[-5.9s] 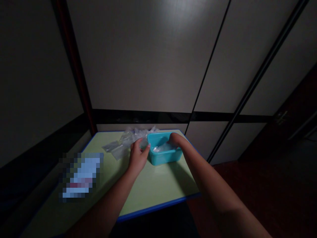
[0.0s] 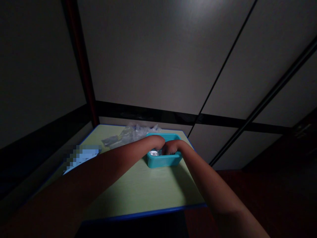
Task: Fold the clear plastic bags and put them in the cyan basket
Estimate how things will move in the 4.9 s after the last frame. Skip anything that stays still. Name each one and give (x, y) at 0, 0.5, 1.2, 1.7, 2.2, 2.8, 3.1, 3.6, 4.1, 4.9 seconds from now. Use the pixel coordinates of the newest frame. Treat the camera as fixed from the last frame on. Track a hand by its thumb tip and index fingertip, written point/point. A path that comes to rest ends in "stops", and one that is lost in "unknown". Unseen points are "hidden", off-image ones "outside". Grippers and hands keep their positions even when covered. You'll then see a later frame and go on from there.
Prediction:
cyan plastic basket: (164, 151) (164, 151) (164, 151) (164, 150) (165, 151) (181, 146) (180, 140) (175, 133) stops
left hand: (159, 150)/(160, 149) (164, 150)/(163, 146) (160, 144)/(161, 142) (141, 145)/(141, 142) (131, 151)/(132, 147) (132, 154)/(127, 147) (133, 155)/(129, 147) (134, 154)/(131, 146) (130, 149)/(125, 144) (126, 149)/(124, 144)
right hand: (168, 157)/(163, 158) (168, 153)/(164, 153) (169, 139)/(170, 138) (165, 160)/(165, 156) (167, 158)/(167, 155) (185, 151)/(184, 148) (184, 143)/(181, 139) (177, 134)/(176, 131) (158, 138)/(159, 130) (143, 157)/(145, 147)

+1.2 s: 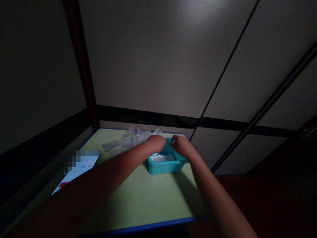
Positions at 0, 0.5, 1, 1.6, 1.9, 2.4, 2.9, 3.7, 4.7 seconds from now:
cyan plastic basket: (167, 157) (166, 155) (167, 156) (183, 151) (182, 144) (177, 137) stops
left hand: (162, 148)/(162, 147) (141, 150)/(142, 146) (132, 156)/(133, 152) (132, 159)/(128, 151) (134, 160)/(129, 152) (134, 159)/(131, 151) (130, 153)/(125, 148) (127, 154)/(124, 148) (137, 156)/(138, 153)
right hand: (171, 144)/(171, 142) (167, 166)/(167, 161) (168, 163)/(168, 160) (188, 156)/(186, 153) (186, 147)/(183, 143) (179, 138)/(177, 135) (159, 143)/(160, 133) (144, 162)/(146, 152) (147, 153)/(146, 156)

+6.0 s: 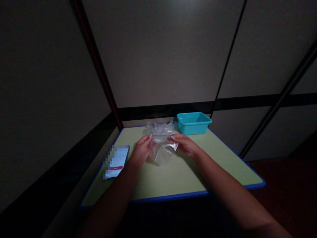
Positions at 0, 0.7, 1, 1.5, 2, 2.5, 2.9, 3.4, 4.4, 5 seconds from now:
clear plastic glove-shaped bag: (162, 149) (165, 152) (168, 154) (167, 159) (169, 162) (173, 150) (168, 154) (177, 158) stops
left hand: (153, 136)/(152, 139) (155, 138)/(156, 142) (160, 148)/(159, 147) (163, 150)/(164, 147) (163, 150)/(162, 151) (152, 140)/(150, 141) (149, 136)/(147, 138) (173, 166)/(172, 148) (160, 151)/(161, 149) (163, 147)/(165, 147)
right hand: (172, 138)/(171, 141) (177, 131)/(181, 133) (180, 128)/(183, 131) (177, 132)/(173, 135) (174, 141)/(178, 144) (187, 132)/(186, 134) (181, 137)/(182, 141) (183, 138)/(184, 141) (188, 143)/(190, 142) (188, 143)/(192, 142)

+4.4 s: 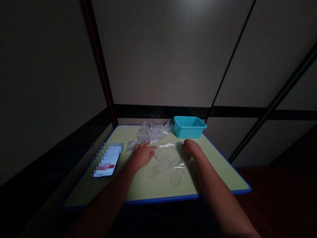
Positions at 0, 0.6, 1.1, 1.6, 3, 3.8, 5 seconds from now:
left hand: (154, 152)/(156, 150) (159, 148)/(160, 148) (159, 151)/(161, 150) (165, 166)/(160, 148) (162, 165)/(160, 150) (163, 165)/(160, 150) (171, 165)/(169, 150)
right hand: (182, 146)/(185, 146) (183, 146)/(186, 146) (172, 142)/(174, 138) (161, 153)/(160, 144) (189, 127)/(178, 126) (178, 133)/(169, 138) (174, 157)/(171, 145)

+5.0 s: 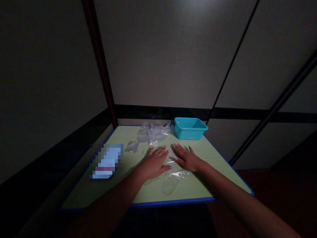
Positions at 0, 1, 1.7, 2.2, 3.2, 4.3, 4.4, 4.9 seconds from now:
left hand: (171, 167)/(170, 151) (176, 166)/(176, 152) (170, 161)/(168, 150) (161, 154)/(159, 145) (168, 166)/(168, 150) (165, 161)/(165, 148) stops

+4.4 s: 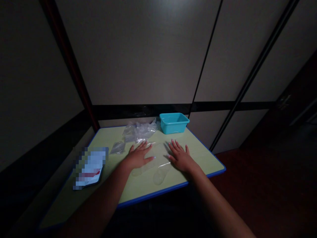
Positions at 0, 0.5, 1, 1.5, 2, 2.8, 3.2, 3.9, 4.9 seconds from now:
clear plastic glove-shaped bag: (156, 159) (157, 160) (157, 160) (156, 158) (157, 157) (158, 158) (159, 157) (158, 156) (155, 153)
right hand: (168, 156)/(168, 143) (172, 160)/(170, 148) (168, 170)/(168, 156) (164, 189)/(161, 167) (160, 200)/(157, 171) (179, 175)/(175, 167) (178, 180)/(173, 171) (172, 182)/(166, 168) (172, 161)/(164, 162)

